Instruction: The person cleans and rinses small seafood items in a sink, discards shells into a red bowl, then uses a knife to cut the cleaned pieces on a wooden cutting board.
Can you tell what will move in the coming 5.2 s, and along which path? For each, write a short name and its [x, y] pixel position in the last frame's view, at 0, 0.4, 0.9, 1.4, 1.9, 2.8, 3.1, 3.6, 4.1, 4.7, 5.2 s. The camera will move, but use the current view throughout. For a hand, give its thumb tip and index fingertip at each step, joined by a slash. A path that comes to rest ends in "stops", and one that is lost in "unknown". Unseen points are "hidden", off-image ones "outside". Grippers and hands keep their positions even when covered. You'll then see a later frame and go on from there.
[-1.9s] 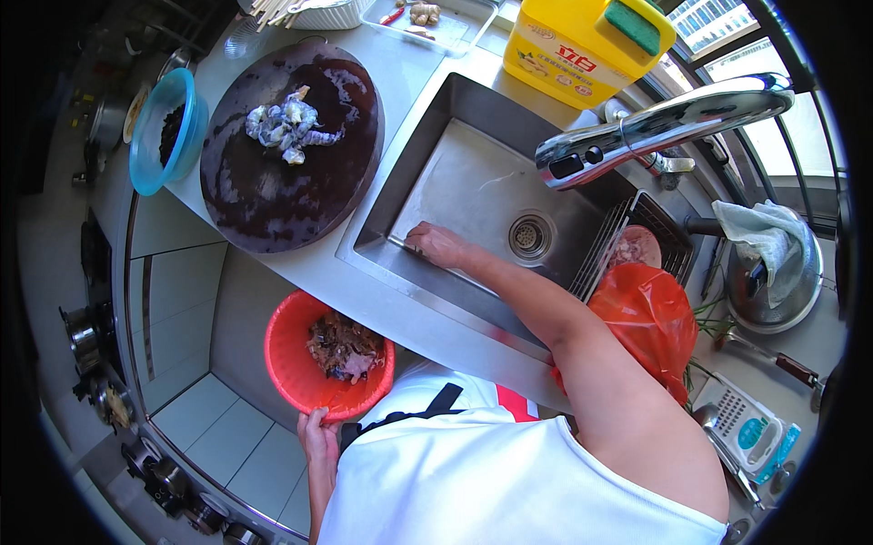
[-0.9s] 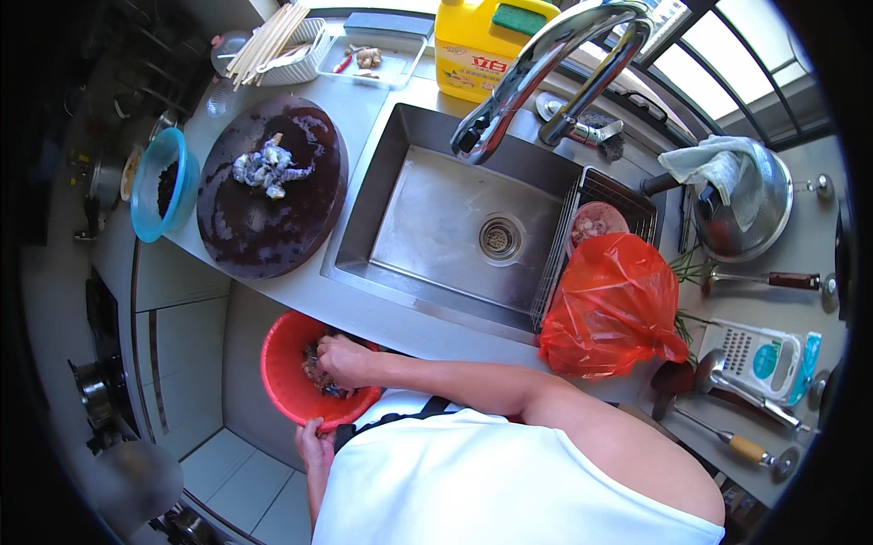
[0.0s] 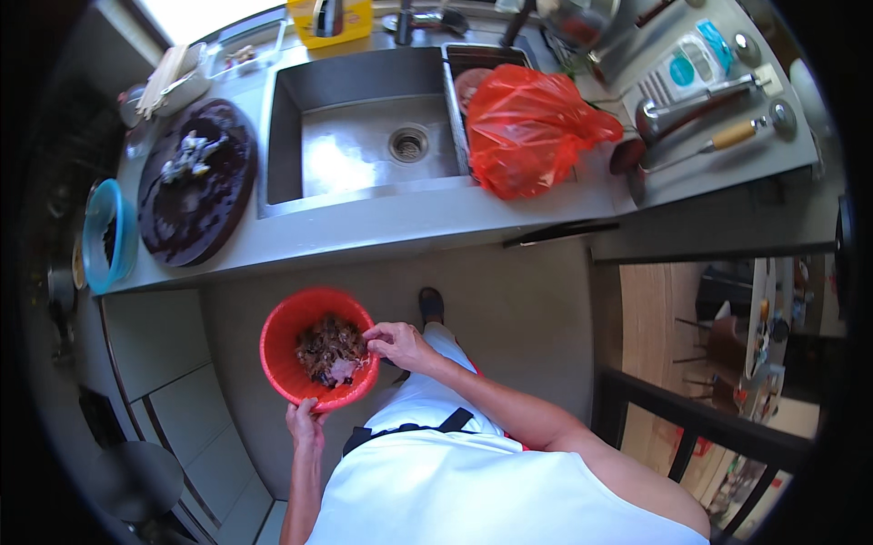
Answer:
red plastic bowl: [319, 347] [395, 311] [461, 286] stops
left hand: [312, 398]/[305, 392] [355, 367]/[353, 360] [432, 306]/[424, 303] [419, 317]/[416, 315] [318, 398]/[317, 390] [254, 323]/[253, 314] [240, 261]/[243, 252] [261, 200]/[267, 192] [291, 151]/[298, 146] [319, 78]/[344, 75] [343, 91]/[360, 91]
right hand: [373, 343]/[367, 336] [440, 349]/[435, 344] [527, 370]/[524, 367] [522, 364]/[518, 361] [495, 309]/[487, 304] [428, 53]/[420, 55] [421, 23]/[415, 27] [437, 21]/[431, 26] [435, 39]/[440, 32] [312, 95]/[318, 86] [343, 88]/[346, 99]

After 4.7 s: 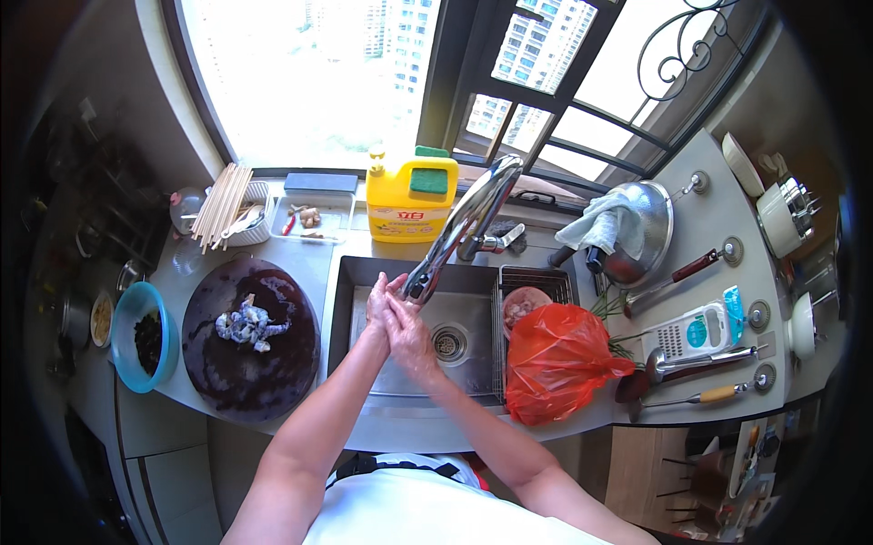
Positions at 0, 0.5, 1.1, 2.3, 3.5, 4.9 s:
peeled raw shrimp: hidden hidden hidden [239, 323] [242, 355] [239, 358]
left hand: [386, 274]/[410, 277] [410, 302]/[424, 305] [409, 318]/[405, 317] [233, 335]/[231, 323] [238, 345]/[242, 333] [239, 353]/[236, 344]
right hand: [385, 313]/[389, 296] [407, 289]/[406, 294] [494, 235]/[504, 220] [449, 366]/[444, 361] [292, 364]/[292, 353] [288, 342]/[282, 325]

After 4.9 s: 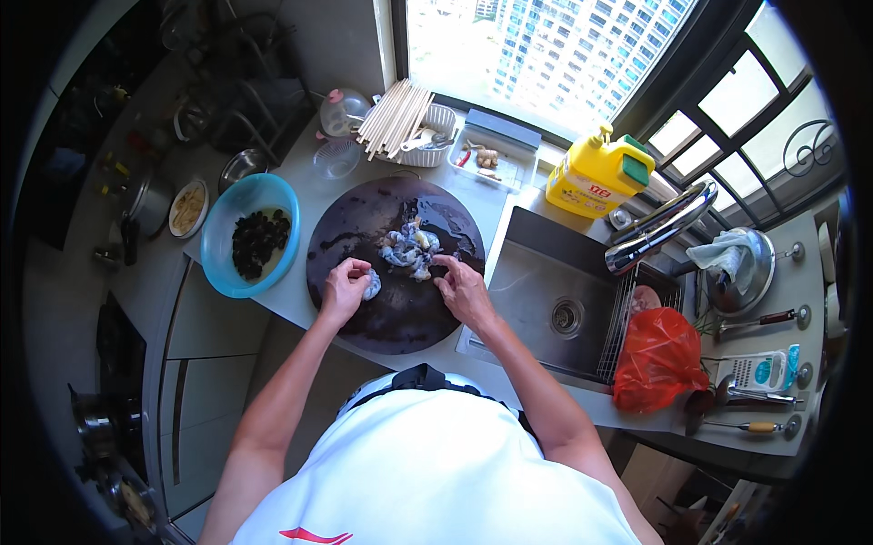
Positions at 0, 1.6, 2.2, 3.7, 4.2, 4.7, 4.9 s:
left hand: [369, 277]/[367, 268] [380, 281]/[372, 264] [393, 218]/[389, 215] [415, 311]/[418, 303] [418, 290]/[415, 281] [276, 286]/[285, 289] [259, 278]/[268, 277]
right hand: [438, 278]/[437, 259] [442, 294]/[439, 285] [439, 293]/[437, 281] [518, 303]/[513, 281] [529, 321]/[523, 304] [523, 295]/[521, 281] [515, 287]/[516, 275]

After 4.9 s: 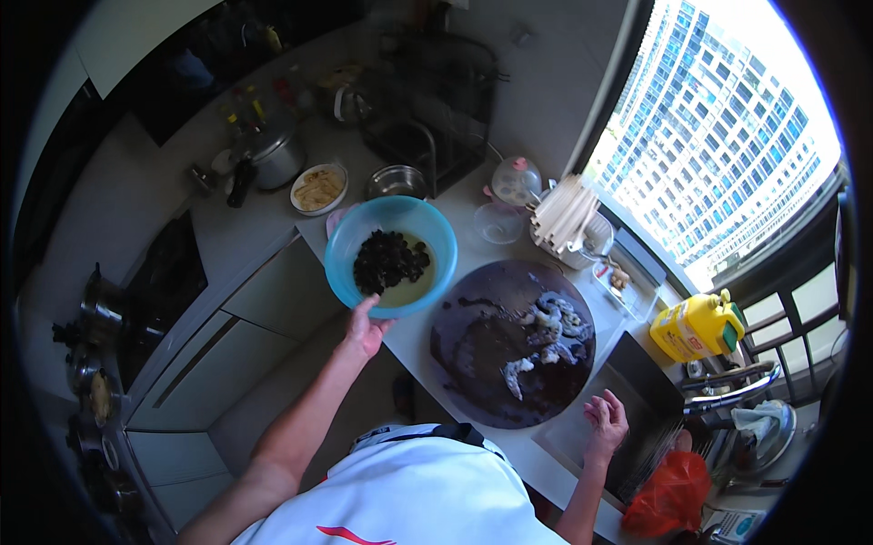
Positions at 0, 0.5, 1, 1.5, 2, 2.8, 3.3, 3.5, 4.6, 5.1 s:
blue plastic bowl with dark mushrooms: [390, 258] [391, 254] [237, 276] [217, 234] [233, 226] stops
steel cleaver with black handle: hidden hidden hidden hidden hidden [437, 17] outside [445, 1] [590, 441] [559, 411]
left hand: [377, 295]/[383, 297] [361, 311]/[358, 289] [243, 322]/[243, 323] [220, 261]/[231, 266] [344, 301]/[343, 296] [437, 29]/[430, 10] outside outside [504, 367]/[498, 356] [514, 357]/[526, 355]
right hand: [603, 402]/[607, 392] [587, 378]/[594, 369] [582, 334]/[585, 326] [587, 348]/[587, 343] [597, 392]/[599, 385] [580, 402]/[582, 394] [550, 408]/[554, 399] [523, 384]/[526, 373] [560, 453]/[559, 452] [544, 441]/[540, 442]

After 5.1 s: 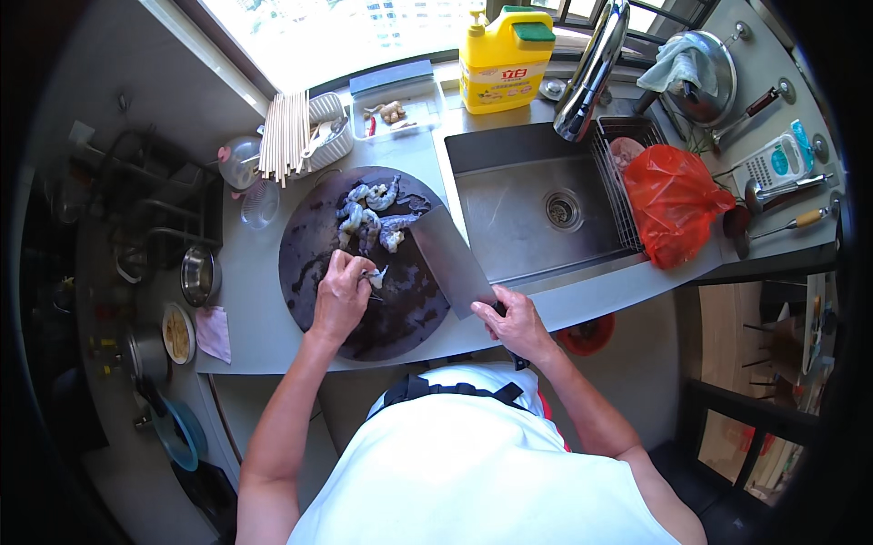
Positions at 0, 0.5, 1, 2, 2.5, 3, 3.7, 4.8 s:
steel cleaver with black handle: [457, 268] [452, 289] [442, 297] [412, 308] [405, 298] [407, 310] [411, 317] [403, 314]
peeled raw shrimp: [374, 277] [385, 294] [376, 297] [368, 304] [373, 307] [370, 310] [365, 302] [376, 304]
left hand: [365, 280]/[370, 269] [363, 305]/[369, 287] [370, 301]/[381, 291] [369, 306]/[371, 299] [372, 300]/[377, 292] [369, 302]/[373, 295] [366, 310]/[368, 300] [368, 313]/[367, 304]
right hand: [475, 305]/[478, 306] [478, 317]/[484, 328] [467, 325]/[474, 332] [445, 339]/[451, 342] [433, 329]/[440, 333] [430, 339]/[439, 344] [442, 348]/[454, 352] [443, 349]/[451, 346]

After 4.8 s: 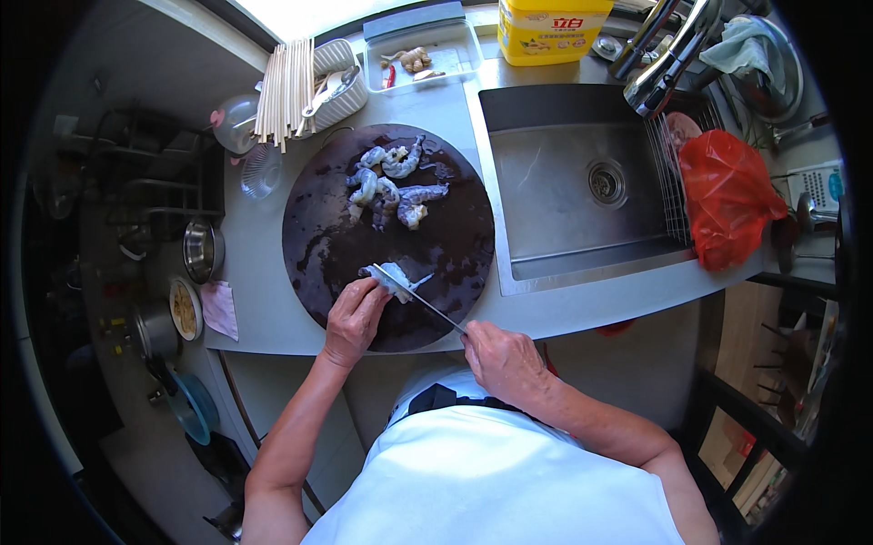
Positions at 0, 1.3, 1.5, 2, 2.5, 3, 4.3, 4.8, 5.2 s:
steel cleaver with black handle: [423, 302] [380, 267] [395, 278] [453, 311] [497, 296] [512, 282] [473, 296] [461, 294] [441, 305]
peeled raw shrimp: [393, 281] [392, 279] [393, 280] [389, 281] [395, 281] [353, 248] [312, 215] stops
peeled raw shrimp: [363, 189] [363, 189] [363, 189] [363, 189] [363, 189] [363, 189] [344, 233] [397, 285] [397, 289]
left hand: [383, 296]/[382, 288] [383, 298]/[383, 289] [384, 298]/[381, 289] [374, 275]/[361, 271] [370, 276]/[364, 267] [327, 251]/[332, 242] [354, 237]/[349, 218] [398, 293]/[391, 280] [385, 289]/[384, 282]
right hand: [466, 344]/[475, 342] [428, 318]/[429, 308] [443, 324]/[449, 319] [492, 337]/[503, 340] [532, 324]/[544, 335] [540, 316]/[544, 322] [490, 340]/[499, 350] [488, 337]/[499, 343] [477, 348]/[485, 352]

